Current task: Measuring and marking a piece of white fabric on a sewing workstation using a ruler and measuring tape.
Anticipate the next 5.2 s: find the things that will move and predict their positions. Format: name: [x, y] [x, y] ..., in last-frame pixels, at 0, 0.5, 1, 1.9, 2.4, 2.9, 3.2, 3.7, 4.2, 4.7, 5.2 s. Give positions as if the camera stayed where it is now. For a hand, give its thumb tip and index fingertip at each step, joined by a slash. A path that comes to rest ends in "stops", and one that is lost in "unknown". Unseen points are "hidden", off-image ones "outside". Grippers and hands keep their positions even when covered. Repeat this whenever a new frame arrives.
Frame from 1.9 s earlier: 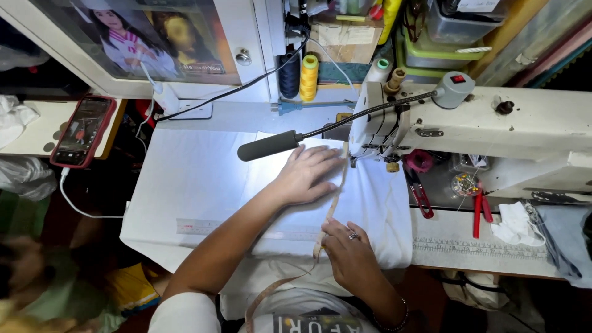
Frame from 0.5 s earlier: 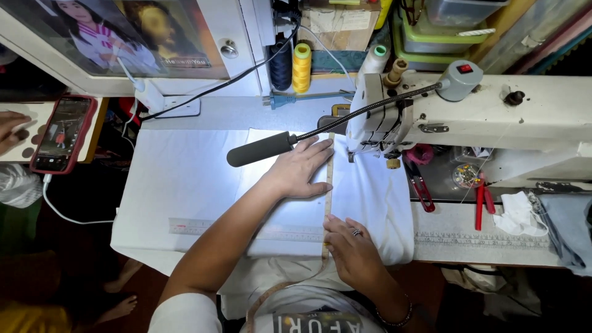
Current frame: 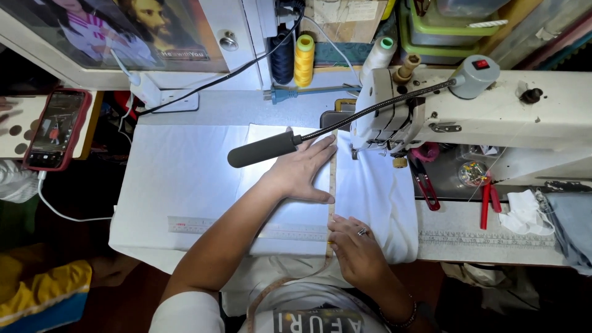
tan measuring tape: [331, 215] [331, 216] [332, 217] [333, 208] [333, 212] [331, 195] [331, 195] [336, 212] [336, 189] stops
left hand: [332, 203]/[335, 146] [329, 213]/[334, 145] [330, 210]/[333, 151] [332, 208]/[334, 149] [333, 209]/[334, 149] [330, 207]/[334, 149] [330, 207]/[334, 149] [336, 197]/[341, 145] [308, 212]/[330, 154] [305, 211]/[329, 153] [308, 203]/[328, 155]
right hand: [336, 243]/[330, 242] [343, 240]/[339, 234] [347, 214]/[342, 216] [342, 216]/[344, 226] [350, 210]/[352, 218] [329, 216]/[329, 224] [328, 217]/[331, 225] [339, 209]/[338, 212] [329, 213]/[330, 223] [333, 216]/[335, 227] [349, 246]/[350, 248]

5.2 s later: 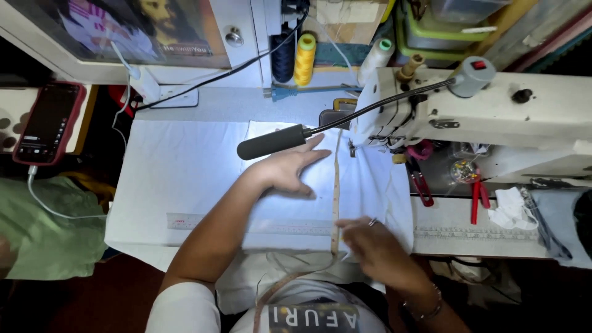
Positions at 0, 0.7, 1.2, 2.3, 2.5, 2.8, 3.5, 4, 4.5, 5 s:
tan measuring tape: [336, 209] [342, 219] [345, 212] [400, 204] [380, 226] [382, 219] stops
small yellow marking chalk: hidden [344, 242] hidden hidden hidden hidden hidden [392, 171] hidden hidden
left hand: [309, 197]/[328, 152] [335, 248]/[340, 224] [343, 247]/[347, 228] [385, 246]/[396, 231] [379, 251]/[387, 213] [385, 232]/[385, 186] [389, 222]/[383, 165] [389, 220]/[381, 167] [395, 220]/[382, 168] [381, 236]/[388, 176]
right hand: [349, 239]/[349, 242] [353, 243]/[348, 243] [405, 211]/[404, 198] [406, 210]/[405, 209] [407, 210]/[404, 208] [406, 209]/[404, 207] [405, 210]/[403, 208] [394, 173]/[395, 169] [387, 149]/[393, 150] [387, 150]/[393, 154]

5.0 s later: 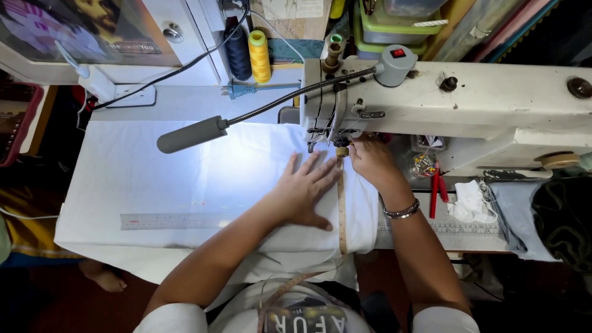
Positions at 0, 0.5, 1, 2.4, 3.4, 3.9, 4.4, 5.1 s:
tan measuring tape: [341, 213] [341, 208] [340, 208] [337, 216] [338, 214] [337, 232] [337, 236] [313, 239]
left hand: [333, 232]/[341, 172] [336, 270]/[339, 233] [338, 257]/[340, 231] [336, 230]/[339, 189] [337, 228]/[340, 189] [338, 229]/[339, 186] [335, 229]/[340, 185] [310, 226]/[326, 200]
right hand: [347, 146]/[355, 150] [350, 146]/[355, 154] [351, 146]/[355, 153] [345, 211]/[343, 211] [356, 212]/[355, 220] [335, 212]/[333, 217] [339, 218]/[337, 221] [342, 210]/[340, 209]

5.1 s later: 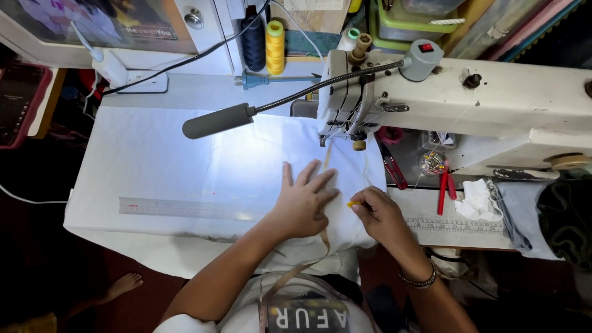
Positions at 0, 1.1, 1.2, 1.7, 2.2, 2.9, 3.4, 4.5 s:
tan measuring tape: [324, 231] [318, 212] [313, 211] [166, 230] [128, 232] [138, 232] [153, 233] [133, 198]
clear plastic ruler: [211, 210] [211, 210] [211, 210] [211, 210] [213, 205] [249, 180] [284, 165] [290, 172]
left hand: [321, 218]/[337, 193] [313, 209]/[331, 192] [308, 209]/[326, 192] [150, 220]/[162, 200] [105, 205]/[106, 193] [121, 197]/[117, 178] [135, 196]/[137, 174] [130, 163]/[139, 148]
right hand: [354, 203]/[351, 202] [362, 208]/[359, 203] [354, 211]/[351, 206] [265, 239]/[261, 239] [274, 222]/[268, 217] [311, 207]/[302, 191] [307, 186]/[300, 179] [144, 126]/[145, 111]

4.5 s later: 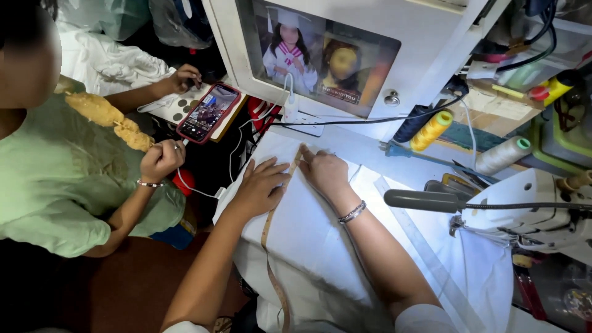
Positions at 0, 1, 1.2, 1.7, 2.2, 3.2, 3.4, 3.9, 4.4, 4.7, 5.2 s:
tan measuring tape: [270, 218] [269, 218] [269, 220] [263, 226] [263, 225] [263, 226] stops
left hand: [282, 189]/[290, 179] [281, 190]/[290, 177] [277, 197]/[288, 185] [268, 211]/[281, 192] [268, 217]/[281, 190] [269, 217]/[281, 189] [269, 218]/[280, 191] stops
right hand: [301, 163]/[303, 149] [303, 160]/[305, 148] [303, 160]/[305, 148] [303, 159]/[304, 147] [303, 160]/[304, 148] [283, 208]/[276, 208] [281, 211]/[276, 209] [278, 212]/[274, 215] [289, 210]/[281, 212] [278, 204]/[274, 204] [273, 206]/[272, 207]

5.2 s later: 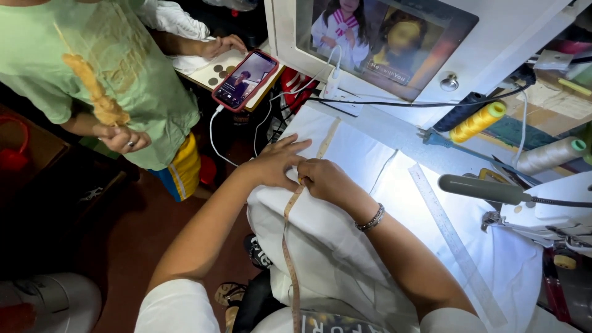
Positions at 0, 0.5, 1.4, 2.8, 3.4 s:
right hand: [304, 181]/[302, 182] [290, 181]/[293, 183] [302, 180]/[303, 176] [315, 182]/[318, 179] [311, 184]/[311, 182]

